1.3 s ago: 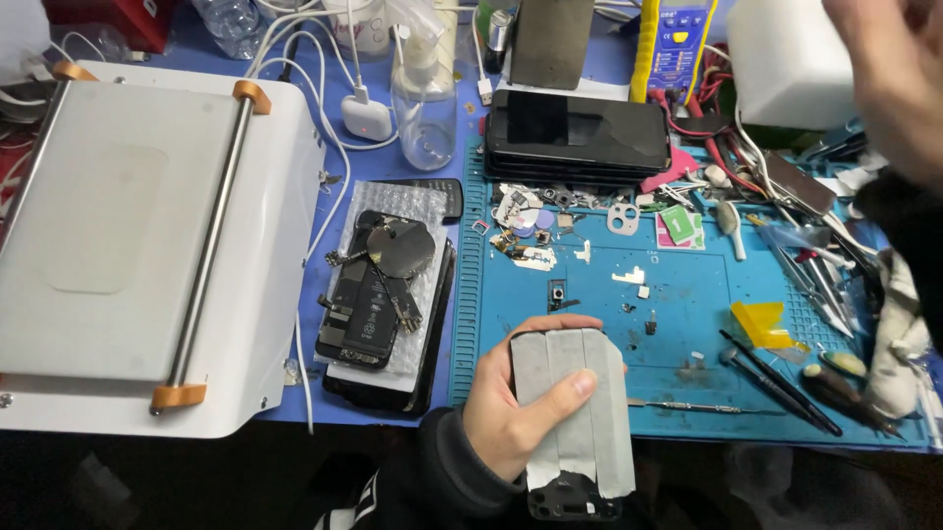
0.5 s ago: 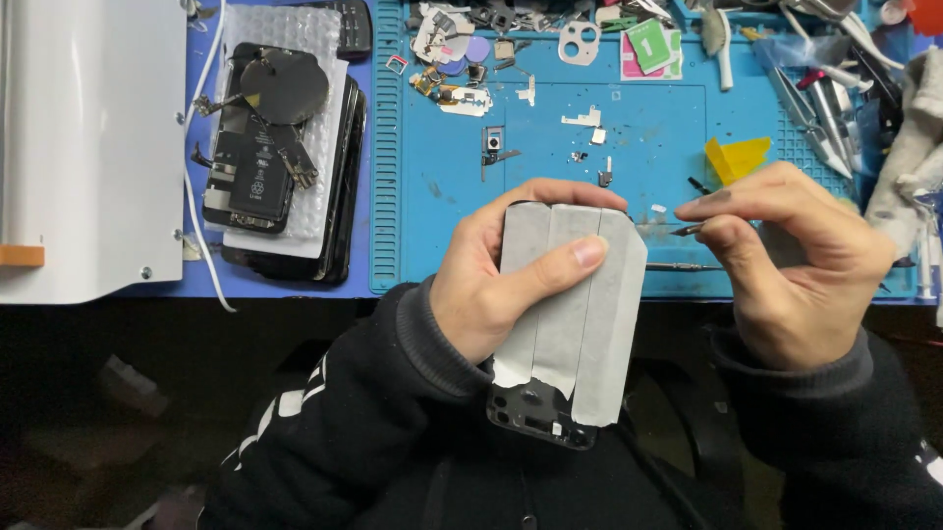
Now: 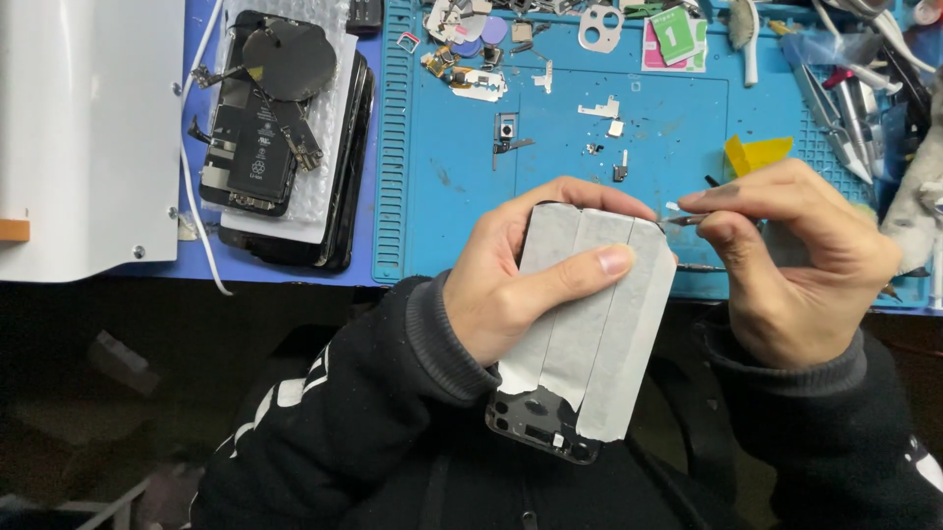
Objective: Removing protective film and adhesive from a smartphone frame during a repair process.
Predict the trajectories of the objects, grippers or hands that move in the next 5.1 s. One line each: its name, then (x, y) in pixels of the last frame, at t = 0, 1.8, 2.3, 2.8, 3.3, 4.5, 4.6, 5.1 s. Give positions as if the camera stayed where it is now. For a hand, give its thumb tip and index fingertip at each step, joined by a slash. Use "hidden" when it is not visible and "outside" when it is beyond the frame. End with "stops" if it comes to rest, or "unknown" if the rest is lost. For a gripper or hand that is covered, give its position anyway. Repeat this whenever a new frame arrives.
phone frame covered with white tape: (575, 331) (504, 293) (498, 296) (505, 300) (538, 315) (576, 357) stops
flat-handled metal scalpel: (693, 219) hidden hidden hidden (710, 229) (693, 243) (693, 243) (681, 251)
left hand: (618, 258)/(643, 218) (527, 230)/(561, 200) (519, 235)/(555, 203) (527, 223)/(572, 166) (574, 230)/(605, 183) (619, 278)/(645, 250) (618, 280)/(645, 252) (622, 282)/(644, 262)

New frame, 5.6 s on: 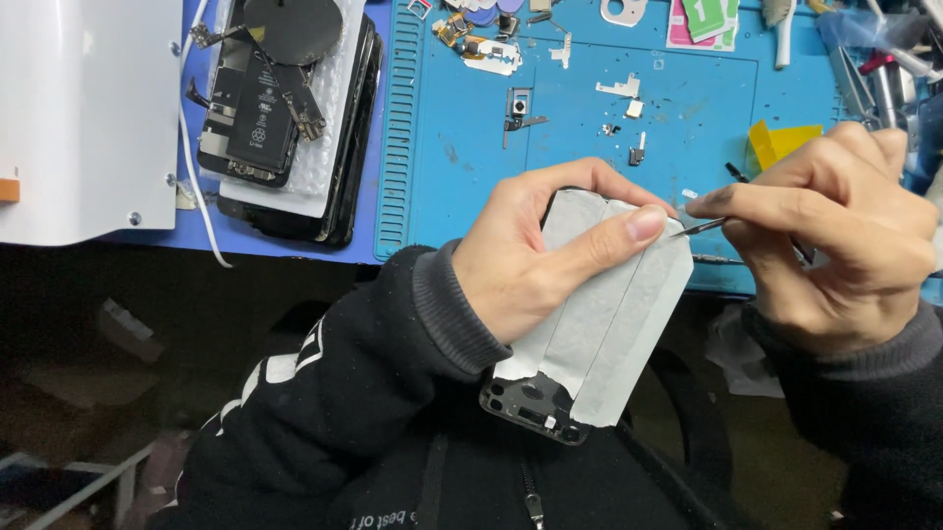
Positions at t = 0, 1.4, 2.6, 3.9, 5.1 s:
flat-handled metal scalpel: (707, 225) (759, 223) (769, 214) (703, 233) (711, 232)
left hand: (651, 227)/(660, 224) (642, 218)/(651, 219) (637, 215)/(641, 214) (637, 218)/(636, 226) (637, 207)/(631, 215)
right hand: (727, 217)/(712, 199) (750, 224)/(735, 213) (778, 202)/(774, 196) (714, 216)/(697, 202) (729, 214)/(718, 203)

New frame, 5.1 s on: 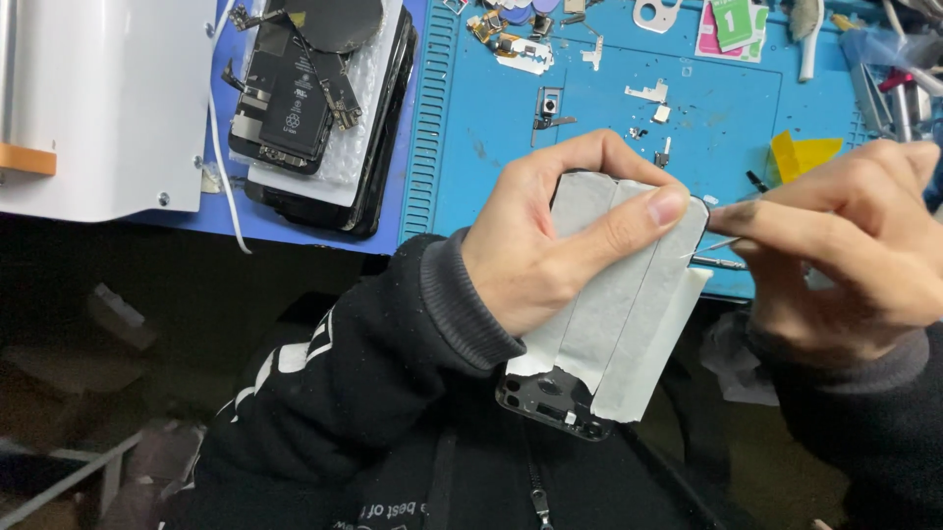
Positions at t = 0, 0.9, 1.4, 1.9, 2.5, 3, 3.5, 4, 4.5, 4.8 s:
phone frame covered with white tape: (600, 305) (597, 302) (593, 293) (576, 272) (584, 265) (592, 253) (589, 263) (594, 256) stops
flat-handled metal scalpel: (728, 243) (701, 271) (700, 262) (795, 232) (669, 280) (663, 255) (672, 289) (665, 288) (744, 261) (669, 300)
trimmed strip of white tape: hidden hidden hidden (650, 295) (671, 316) (666, 287) (675, 331) (682, 325) (609, 380) (639, 352)
left hand: (669, 212)/(657, 221) (682, 203)/(668, 206) (661, 195)/(649, 202) (630, 171)/(625, 169) (632, 151)/(639, 159) (645, 148)/(643, 147) (654, 145)/(653, 144) (668, 143)/(664, 140) (656, 127)/(654, 137) (669, 135)/(671, 135)
right hand: (746, 226)/(738, 215) (704, 238)/(703, 233) (716, 239)/(708, 229) (760, 252)/(740, 237) (690, 269)/(680, 258) (700, 231)/(680, 226) (704, 277)/(686, 264) (697, 261)/(681, 254) (737, 264)/(723, 255) (691, 274)/(677, 271)

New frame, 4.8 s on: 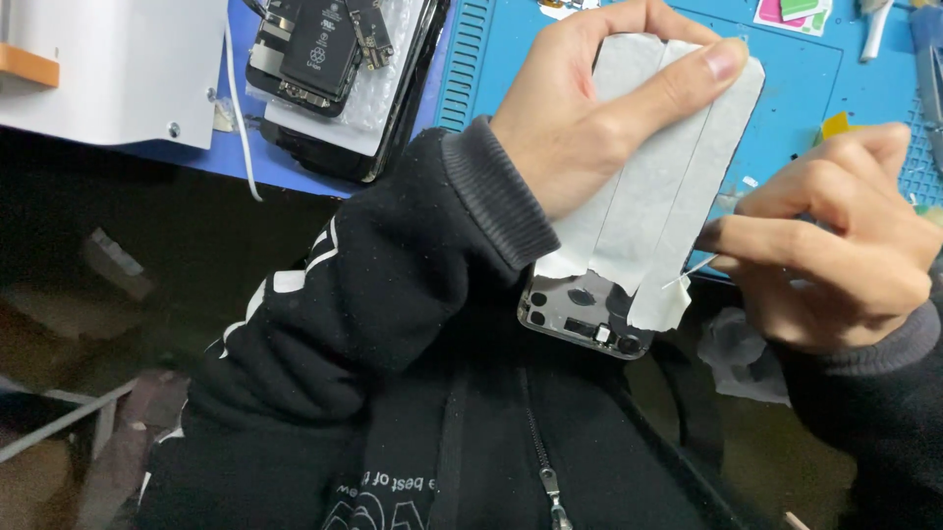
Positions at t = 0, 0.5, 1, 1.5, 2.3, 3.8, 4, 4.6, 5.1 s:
phone frame covered with white tape: (638, 199) (641, 193) (636, 181) (637, 177) (643, 150) (633, 111) (628, 118) (633, 126) (636, 126)
flat-handled metal scalpel: (700, 265) (728, 258) (775, 260) (682, 278) (790, 278) (804, 455) (798, 464) hidden hidden
left hand: (738, 66)/(733, 75) (744, 61)/(725, 77) (729, 29)/(719, 49) (726, 36)/(712, 57) (712, 25)/(716, 31) outside outside outside outside
right hand: (725, 240)/(713, 232) (749, 232)/(739, 229) (770, 252)/(762, 238) (706, 258)/(704, 242) (679, 292)/(682, 265) (792, 435)/(812, 445) (802, 443)/(819, 450) (817, 421)/(827, 420) unknown

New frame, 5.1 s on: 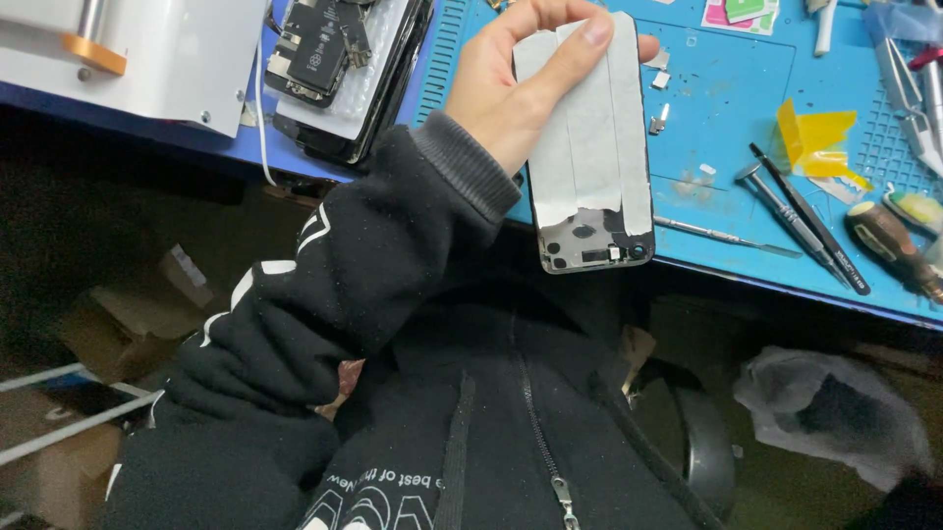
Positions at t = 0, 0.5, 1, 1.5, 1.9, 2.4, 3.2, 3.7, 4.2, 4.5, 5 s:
phone frame covered with white tape: (584, 144) (605, 160) (658, 163) (707, 124) (695, 122) (711, 127) (699, 253) (649, 232) (608, 187) (601, 182) (603, 174)
flat-handled metal scalpel: hidden hidden (823, 252) (869, 198) (873, 182) (883, 185) (818, 130) hidden hidden hidden outside
left hand: (595, 40)/(605, 29) (620, 62)/(630, 51) (668, 52)/(664, 43) (658, 156)/(682, 130) (652, 147)/(673, 112) (658, 202)/(643, 47) (680, 288)/(709, 248) (684, 218)/(706, 214) (643, 166)/(660, 153) (637, 162)/(654, 146) (642, 154)/(657, 133)

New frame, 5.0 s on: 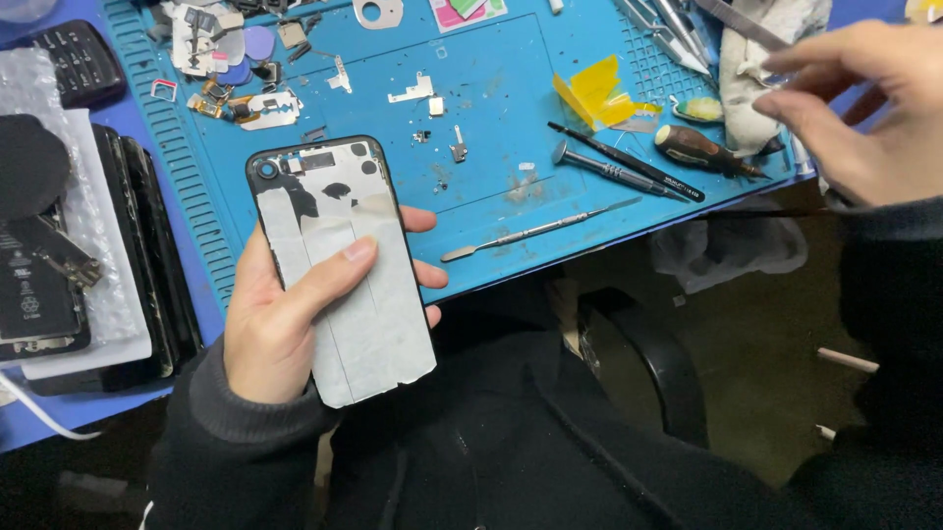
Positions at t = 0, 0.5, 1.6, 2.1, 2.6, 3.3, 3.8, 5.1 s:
phone frame covered with white tape: (342, 271) (326, 282) (363, 257) (386, 254) (378, 266) (371, 266) (372, 270) (398, 268)
flat-handled metal scalpel: (744, 25) (521, 61) (521, 61) (521, 61) (521, 61) (521, 61) hidden hidden
small metal scissors: hidden hidden hidden (487, 224) (525, 264) (636, 183) (562, 198) (511, 211)
left hand: (361, 239)/(380, 185) (346, 256)/(375, 196) (376, 245)/(378, 169) (410, 247)/(430, 210) (401, 262)/(424, 216) (393, 266)/(419, 206) (399, 278)/(424, 205) (427, 292)/(443, 220)
right hand: (778, 88)/(783, 60) (857, 69)/(845, 55) unknown

